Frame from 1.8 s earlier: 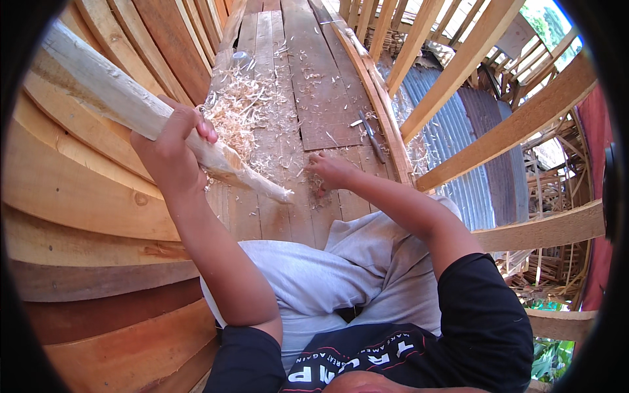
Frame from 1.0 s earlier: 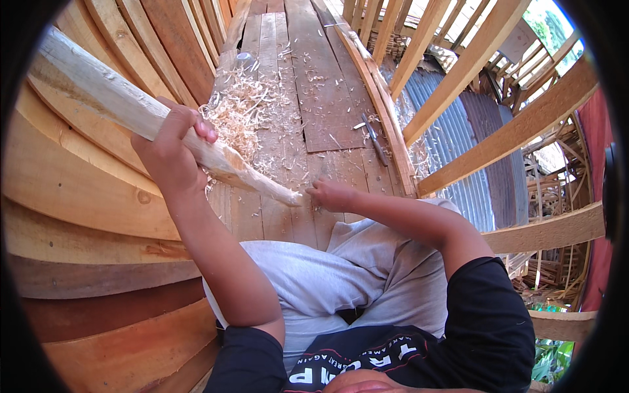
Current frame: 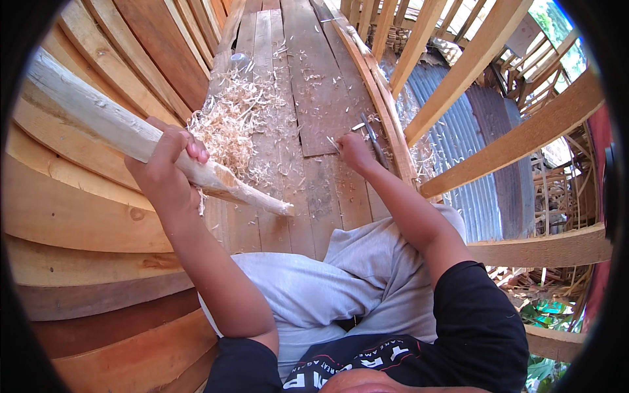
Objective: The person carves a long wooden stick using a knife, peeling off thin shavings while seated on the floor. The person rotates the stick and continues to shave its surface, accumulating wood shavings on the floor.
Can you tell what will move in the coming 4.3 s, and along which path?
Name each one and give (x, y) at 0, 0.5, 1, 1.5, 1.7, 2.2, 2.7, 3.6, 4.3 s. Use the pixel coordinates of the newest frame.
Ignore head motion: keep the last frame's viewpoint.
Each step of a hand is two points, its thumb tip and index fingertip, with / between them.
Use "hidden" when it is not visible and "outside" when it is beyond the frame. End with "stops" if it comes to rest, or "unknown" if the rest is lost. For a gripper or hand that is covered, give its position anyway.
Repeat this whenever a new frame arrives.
long pale wooden stick: (145, 140) (156, 138) (154, 139) (151, 136) (153, 132) (157, 126) (159, 129) (198, 134) (167, 133)
left hand: (179, 132)/(176, 140) (186, 128)/(183, 137) (182, 128)/(181, 138) (180, 122)/(177, 135) (185, 121)/(183, 130) (189, 118)/(186, 124) (205, 128)/(198, 132) (266, 139)/(257, 142) (235, 136)/(226, 137)
right hand: (340, 146)/(338, 145) (318, 161)/(330, 151) (331, 150)/(329, 150) (334, 151)/(326, 149) (340, 150)/(332, 148) (420, 136)/(420, 136) (379, 138)/(374, 135) (379, 142)/(378, 141) (369, 151)/(371, 148)

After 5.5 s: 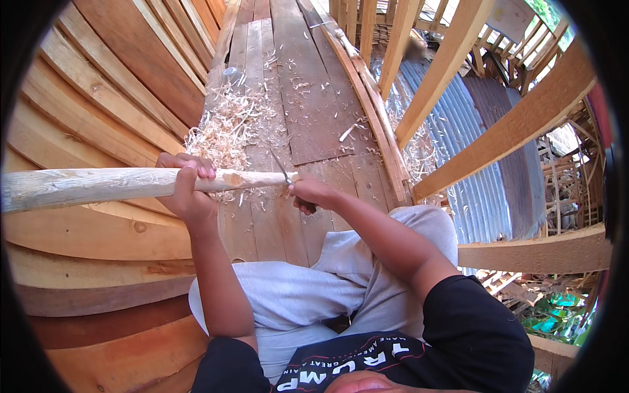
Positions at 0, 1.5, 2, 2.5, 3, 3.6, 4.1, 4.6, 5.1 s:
long pale wooden stick: (147, 182) (140, 174) (124, 158) (119, 138) (125, 151) (131, 156) (121, 156) (111, 146) (108, 164)
carving knife with dark handle: (287, 179) (275, 169) (280, 168) (292, 180) (269, 173) (285, 179) (266, 166) (275, 173) (277, 174)
left hand: (191, 164)/(183, 168) (177, 155)/(174, 161) (202, 147)/(193, 153) (211, 138)/(203, 142) (206, 141)/(198, 146) (199, 146)/(189, 148) (196, 145)/(190, 149) (204, 149)/(199, 151) (195, 155)/(191, 160)
right hand: (291, 189)/(292, 196) (287, 179)/(292, 181) (290, 178)/(295, 180) (296, 179)/(295, 198) (291, 173)/(295, 187) (293, 173)/(299, 188) (282, 169)/(286, 186) (286, 172)/(288, 186) (290, 174)/(295, 186)

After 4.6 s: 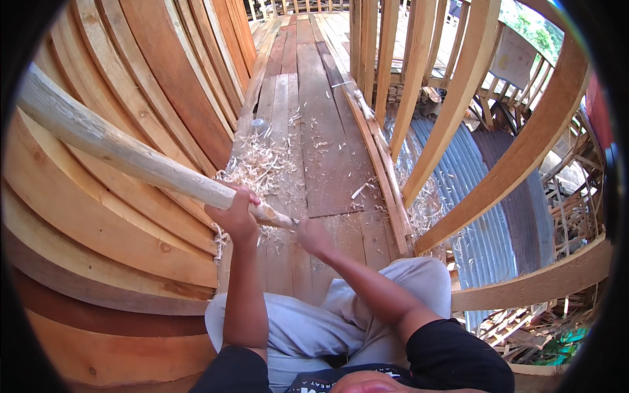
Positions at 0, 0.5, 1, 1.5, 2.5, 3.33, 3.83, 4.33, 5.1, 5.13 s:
long pale wooden stick: (162, 172) (157, 186) (189, 196) (195, 204) (198, 203) (199, 201) (193, 201) (202, 201) (193, 200) (193, 201)
carving knife with dark handle: (295, 222) (297, 223) (307, 221) (308, 224) (290, 224) (292, 223) (292, 223) (301, 222) (296, 223) (296, 222)
left hand: (242, 193)/(238, 194) (233, 196)/(230, 200) (230, 192)/(224, 194) (213, 194)/(211, 198) (218, 188)/(218, 197) (219, 192)/(215, 195) (214, 192)/(212, 197) (226, 195)/(222, 197) (216, 192)/(214, 195) (217, 192)/(214, 195)
right hand: (304, 222)/(304, 234) (307, 224)/(311, 235) (314, 222)/(318, 233) (310, 222)/(316, 238) (303, 221)/(307, 237) stops

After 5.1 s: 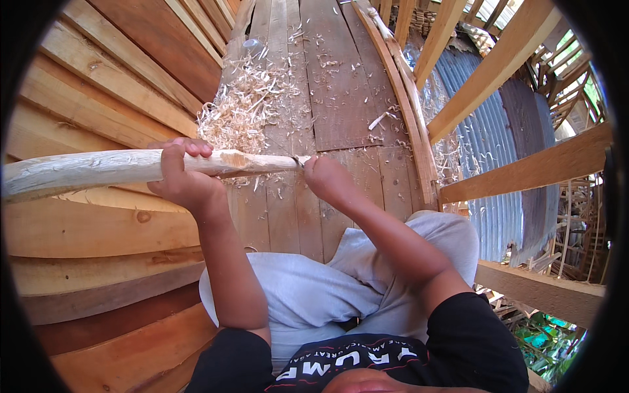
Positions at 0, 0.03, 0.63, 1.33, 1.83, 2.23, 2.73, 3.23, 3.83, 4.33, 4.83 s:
long pale wooden stick: (149, 165) (149, 166) (142, 167) (153, 149) (140, 165) (147, 171) (154, 177) (143, 168) (128, 184) (146, 170) (148, 173)
carving knife with dark handle: (298, 162) (297, 162) (285, 165) (306, 158) (294, 160) (289, 158) (287, 159) (278, 150) (275, 151) (316, 154) (299, 154)
left hand: (180, 145)/(177, 150) (180, 145)/(177, 150) (200, 146)/(196, 147) (181, 115)/(182, 125) (145, 152)/(155, 113) (159, 160)/(165, 164) (168, 162)/(173, 165) (168, 143)/(168, 148) (190, 154)/(184, 157) (197, 139)/(189, 146) (182, 146)/(179, 151)
right hand: (311, 159)/(315, 177) (311, 159)/(314, 178) (299, 169)/(304, 177) (317, 158)/(322, 171) (305, 154)/(309, 181) (305, 154)/(310, 174) (305, 152)/(308, 172) (302, 150)/(306, 169) (300, 152)/(305, 167) (324, 156)/(329, 165) (308, 157)/(315, 165)

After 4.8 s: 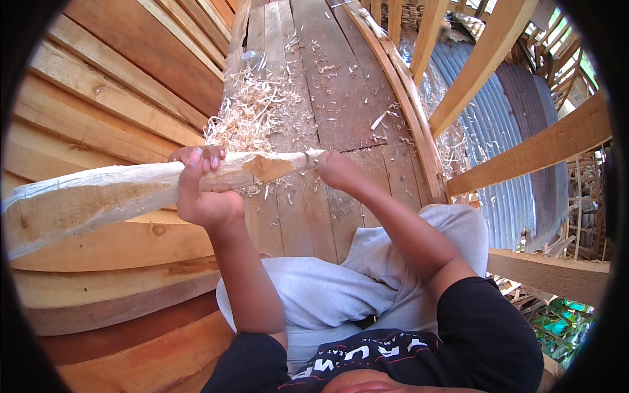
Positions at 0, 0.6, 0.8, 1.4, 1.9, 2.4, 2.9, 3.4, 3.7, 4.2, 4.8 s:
long pale wooden stick: (162, 184) (155, 185) (158, 176) (153, 176) (144, 180) (144, 177) (138, 174) (144, 171) (144, 176) (144, 172) (151, 169)
carving knife with dark handle: (308, 158) (280, 163) (290, 155) (296, 157) (282, 152) (296, 141) (315, 153) (309, 154) (320, 154) (299, 154) (299, 151)
left hand: (193, 157)/(190, 162) (181, 162)/(181, 166) (188, 152)/(187, 156) (196, 151)/(193, 154) (180, 153)/(180, 158) (184, 153)/(184, 160) (188, 152)/(188, 157) (193, 150)/(193, 154) (187, 150)/(186, 155) (193, 151)/(193, 156) (203, 147)/(198, 152)
right hand: (316, 160)/(324, 168) (305, 159)/(310, 174) (312, 155)/(316, 170) (313, 150)/(316, 165) (299, 154)/(310, 169) (308, 149)/(315, 153) (322, 169)/(330, 168) (324, 178)/(328, 179) (325, 158)/(330, 157) (311, 154)/(317, 172) (318, 150)/(322, 170)

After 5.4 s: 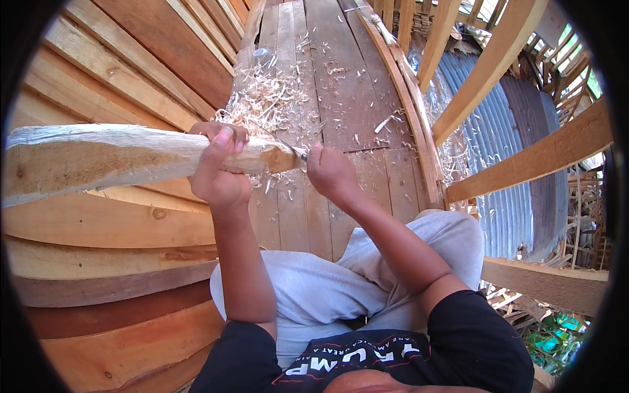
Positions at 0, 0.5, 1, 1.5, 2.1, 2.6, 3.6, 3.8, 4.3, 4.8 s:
long pale wooden stick: (162, 154) (168, 151) (169, 154) (174, 155) (177, 152) (173, 159) (163, 149) (157, 146) (159, 134) (164, 142)
carving knife with dark handle: (295, 150) (306, 151) (305, 152) (301, 148) (309, 148) (310, 156) (312, 143) (295, 142) (308, 146) (309, 139)
left hand: (226, 131)/(219, 138) (222, 130)/(216, 136) (223, 136)/(217, 143) (229, 135)/(221, 140) (217, 133)/(210, 138) (197, 153)/(192, 157) (215, 142)/(211, 144) (220, 140)/(216, 144) (239, 132)/(234, 136) (269, 145)/(259, 146)
right hand: (325, 144)/(326, 164) (324, 148)/(326, 166) (326, 147)/(329, 166) (323, 153)/(325, 165) (327, 160)/(329, 168) (325, 152)/(330, 170) (314, 143)/(312, 149) (308, 151)/(306, 159) (323, 147)/(326, 167) (325, 144)/(325, 162)

